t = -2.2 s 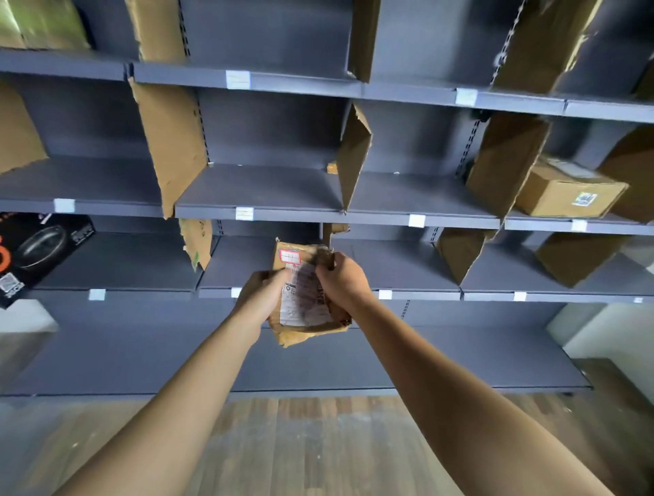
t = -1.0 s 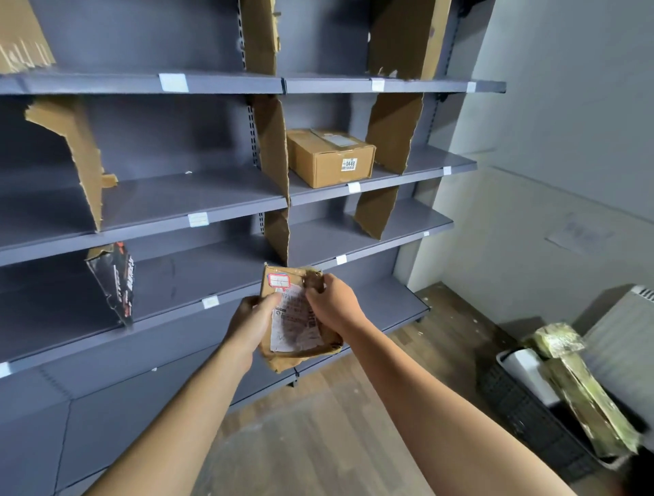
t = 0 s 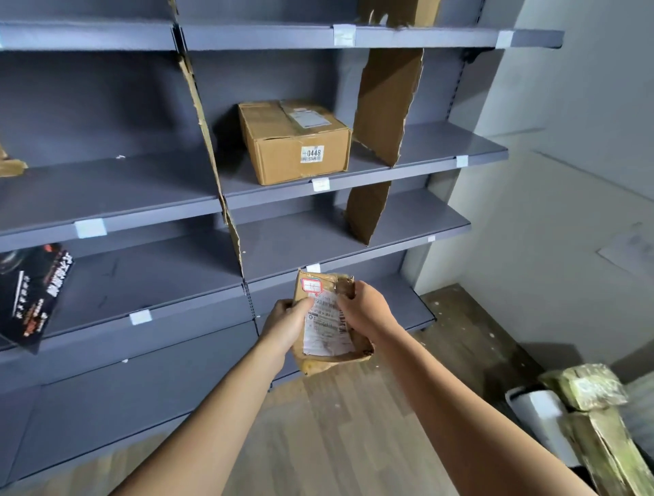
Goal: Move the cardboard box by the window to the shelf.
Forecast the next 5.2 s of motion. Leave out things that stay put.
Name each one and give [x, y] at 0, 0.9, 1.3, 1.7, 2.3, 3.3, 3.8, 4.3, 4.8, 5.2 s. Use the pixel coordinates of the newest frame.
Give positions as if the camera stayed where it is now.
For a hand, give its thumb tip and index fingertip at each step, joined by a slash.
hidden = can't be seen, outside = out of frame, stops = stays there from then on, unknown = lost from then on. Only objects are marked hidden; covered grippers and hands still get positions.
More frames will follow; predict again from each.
small crumpled cardboard box: [329, 322] [442, 238] [448, 220] [447, 214] [434, 203] [428, 203] stops
left hand: [315, 297]/[309, 304] [421, 234]/[422, 241] [437, 224]/[428, 222] [444, 230]/[431, 216] [429, 214]/[424, 209] [416, 205]/[414, 207] [418, 203]/[412, 203] [417, 198]/[411, 203] [424, 205]/[414, 205] [423, 204]/[401, 204]
right hand: [344, 295]/[343, 297] [448, 225]/[445, 229] [455, 220]/[447, 217] [449, 219]/[444, 215] [438, 220]/[434, 214] [427, 210]/[430, 210] [425, 205]/[427, 209] [428, 194]/[417, 200] [426, 214]/[420, 204] [427, 212]/[433, 204]

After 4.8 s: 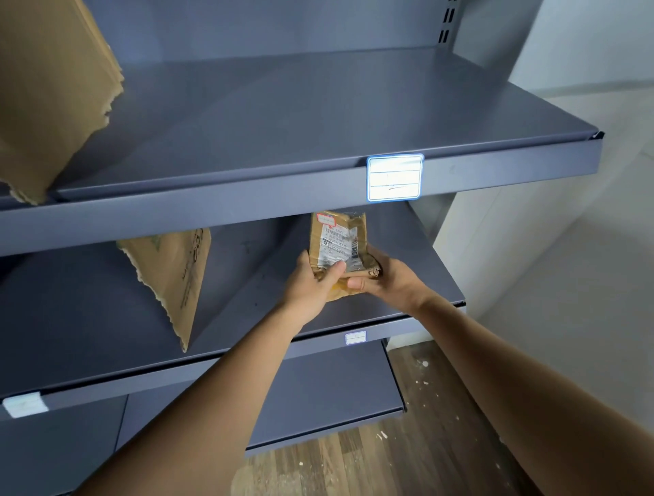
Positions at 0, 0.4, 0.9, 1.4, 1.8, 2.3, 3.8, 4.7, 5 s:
left hand: [341, 262]/[327, 255] [337, 262]/[297, 248] [478, 346]/[467, 328] outside outside outside outside outside outside
right hand: [345, 283]/[347, 252] [349, 278]/[384, 249] [510, 349]/[505, 341] outside outside outside outside outside outside

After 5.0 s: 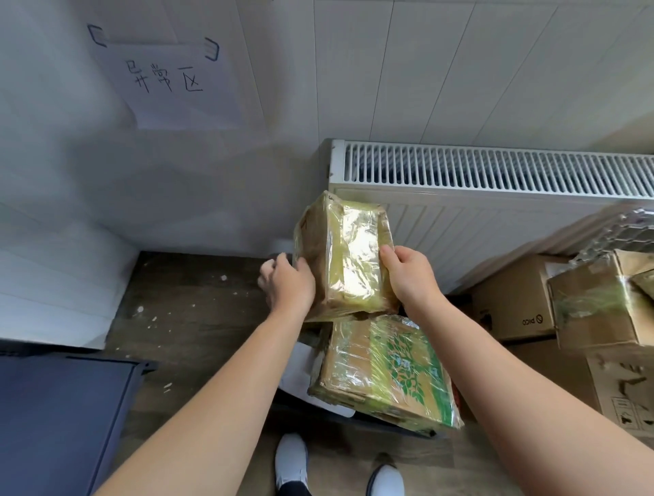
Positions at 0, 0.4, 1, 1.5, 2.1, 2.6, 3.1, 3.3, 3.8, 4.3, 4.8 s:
yellow tape-wrapped cardboard box: [345, 256] [340, 273] [302, 245] [260, 248] [153, 251] outside hidden hidden hidden hidden hidden
left hand: [295, 255]/[284, 252] [276, 229]/[297, 254] [258, 255]/[267, 256] [206, 250]/[230, 252] [73, 183]/[127, 218] outside unknown
right hand: [383, 244]/[381, 266] [366, 261]/[369, 272] [351, 232]/[349, 226] [304, 193]/[314, 167] [148, 155]/[208, 134] outside unknown

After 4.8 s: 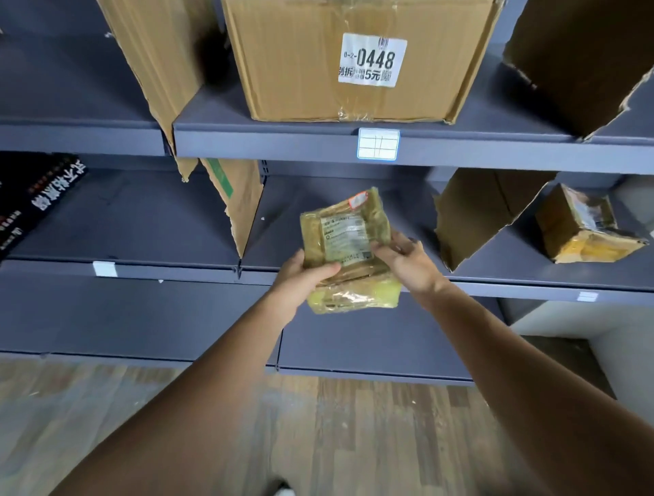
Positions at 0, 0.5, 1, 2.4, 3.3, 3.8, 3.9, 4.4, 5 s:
yellow tape-wrapped cardboard box: [348, 251] [341, 228] [345, 208] [405, 227] stops
left hand: [343, 266]/[330, 254] [328, 257]/[310, 235] [331, 229]/[309, 200] outside outside outside outside outside outside
right hand: [362, 243]/[367, 233] [360, 258]/[375, 224] [355, 226]/[377, 206] outside outside outside outside outside outside

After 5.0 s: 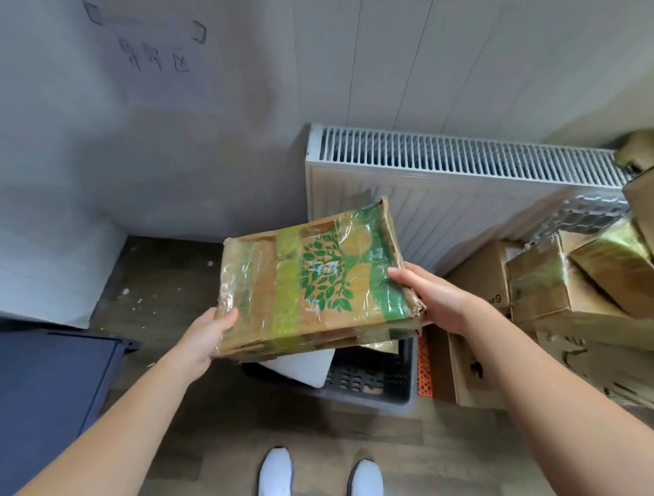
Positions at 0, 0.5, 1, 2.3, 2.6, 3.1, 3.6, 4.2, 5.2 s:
flat cardboard box with green tree print: [315, 281] [311, 230] [326, 237] [329, 225] [281, 206] [10, 246] outside hidden hidden
left hand: [240, 313]/[240, 310] [332, 202]/[329, 225] [332, 143]/[305, 205] [201, 230]/[229, 236] [114, 197]/[143, 222] outside unknown
right hand: [383, 272]/[381, 270] [300, 234]/[358, 182] [334, 155]/[319, 177] [417, 190]/[436, 204] [363, 149]/[401, 168] [19, 104]/[140, 128] unknown

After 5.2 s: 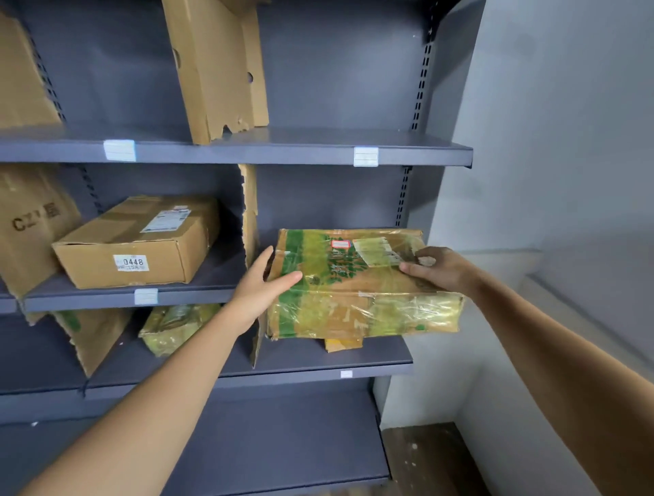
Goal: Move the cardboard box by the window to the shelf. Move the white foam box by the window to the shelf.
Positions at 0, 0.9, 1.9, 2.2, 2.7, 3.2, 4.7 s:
flat cardboard box with green tree print: [360, 283] [342, 247] [343, 235] [343, 235] hidden hidden hidden
left hand: [306, 272]/[278, 247] [309, 244]/[295, 226] [376, 260]/[381, 243] [511, 379]/[516, 363] outside outside outside
right hand: [400, 265]/[411, 256] [377, 255]/[379, 220] [416, 260]/[431, 244] [556, 379]/[556, 376] outside outside outside

